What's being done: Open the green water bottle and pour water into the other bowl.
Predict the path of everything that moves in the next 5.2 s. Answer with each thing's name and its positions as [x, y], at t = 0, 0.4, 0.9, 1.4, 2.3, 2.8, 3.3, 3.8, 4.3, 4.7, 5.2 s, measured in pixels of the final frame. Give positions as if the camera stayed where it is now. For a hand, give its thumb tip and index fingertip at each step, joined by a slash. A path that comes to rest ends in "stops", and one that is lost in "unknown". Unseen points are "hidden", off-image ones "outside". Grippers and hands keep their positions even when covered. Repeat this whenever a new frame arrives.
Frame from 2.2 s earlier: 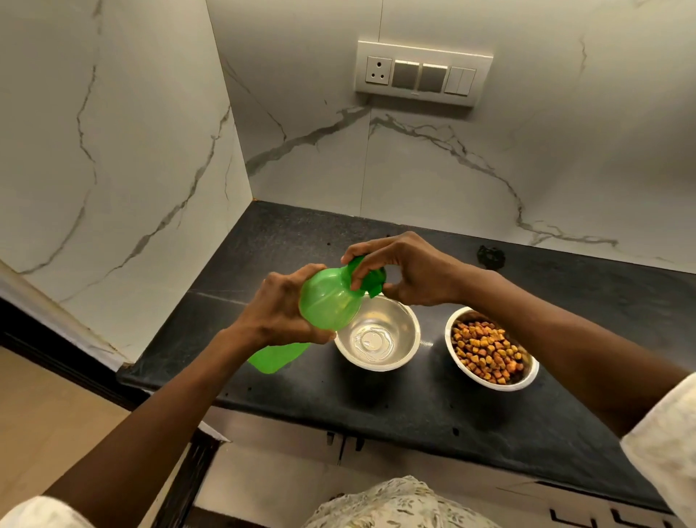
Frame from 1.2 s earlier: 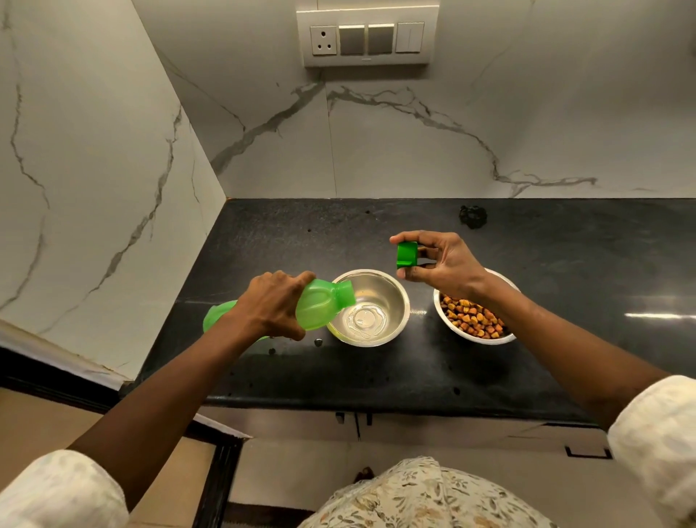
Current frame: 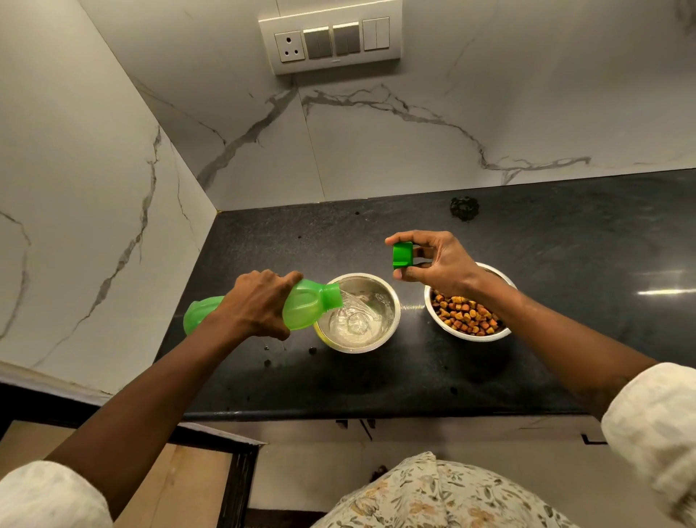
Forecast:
green plastic water bottle: [261, 308] [256, 303] [252, 298] [246, 294] [236, 280] [239, 283] [307, 295] [345, 262] [370, 231] [405, 209] [461, 174]
green bottle cap: [402, 255] [404, 253] [406, 254] [405, 253] [405, 250] [403, 252] [371, 245] [400, 208] [426, 169] [459, 145] [494, 110]
left hand: [292, 332]/[298, 272] [289, 328]/[297, 267] [286, 323]/[294, 261] [279, 319]/[289, 257] [270, 307]/[284, 241] [276, 310]/[284, 242] [333, 310]/[318, 243] [377, 268]/[359, 201] [404, 232]/[386, 169] [442, 203]/[420, 146] [495, 164]/[464, 128]
right hand: [397, 274]/[390, 243] [399, 273]/[391, 242] [400, 274]/[394, 241] [399, 272]/[393, 239] [399, 271]/[393, 238] [396, 273]/[396, 234] [377, 269]/[366, 229] [390, 172]/[414, 210] [425, 161]/[425, 150] [449, 142]/[453, 135] [476, 129]/[494, 101]

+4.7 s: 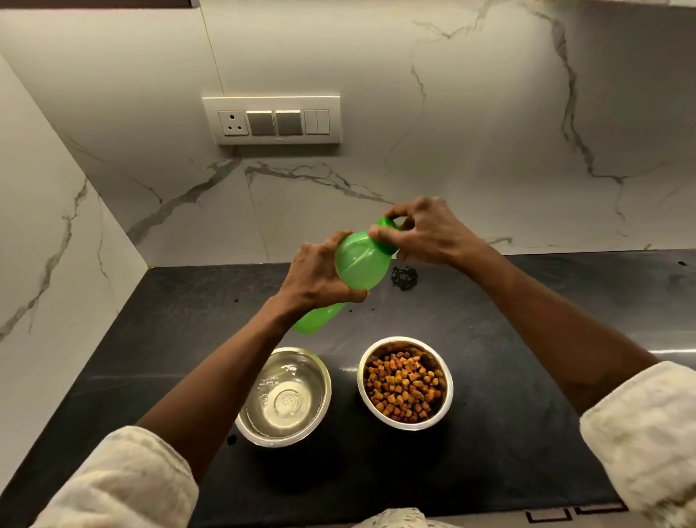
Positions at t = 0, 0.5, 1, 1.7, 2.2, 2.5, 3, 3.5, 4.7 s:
green plastic water bottle: [344, 280] [399, 247] [414, 251] [412, 250] [407, 253] stops
green bottle cap: [386, 233] [420, 200] stops
left hand: [370, 287]/[351, 229] [423, 248]/[396, 211] [435, 248]/[409, 223] [432, 249]/[401, 221] [416, 233]/[386, 197] [412, 237]/[386, 191] [486, 282]/[443, 199] outside unknown
right hand: [375, 231]/[380, 223] [403, 217]/[419, 193] [407, 215]/[424, 186] [421, 224]/[437, 190] [420, 219]/[441, 188] [420, 219]/[452, 185] [485, 262]/[539, 202] unknown

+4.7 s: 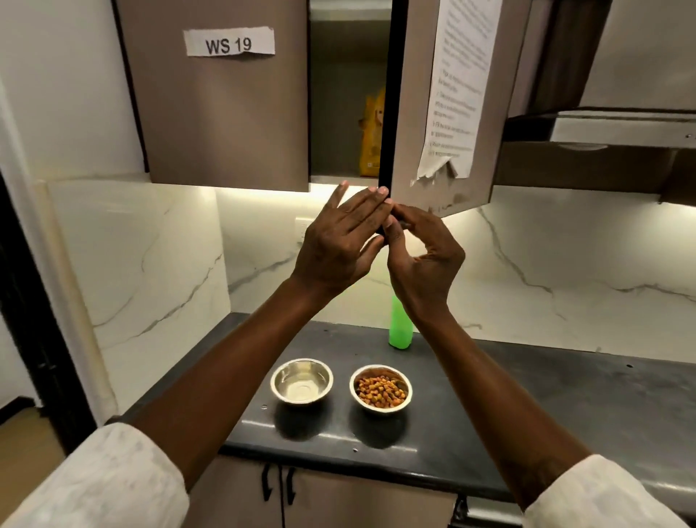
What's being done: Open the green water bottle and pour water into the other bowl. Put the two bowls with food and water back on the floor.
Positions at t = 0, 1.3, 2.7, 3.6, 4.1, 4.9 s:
steel water bowl: [301, 382] [301, 382] [302, 380] [121, 458] outside outside
steel bowl of kibble: [381, 390] [381, 390] [380, 388] [219, 411] outside outside
brown cabinet door with instruction sheet: [452, 100] [399, 127] hidden hidden hidden hidden
left hand: [374, 229]/[369, 196] [322, 200]/[310, 170] [281, 399]/[284, 386] [89, 494]/[71, 489] outside outside
right hand: [392, 218]/[398, 205] [331, 198]/[331, 185] [406, 393]/[408, 397] [245, 403]/[243, 403] [39, 472]/[42, 471] outside

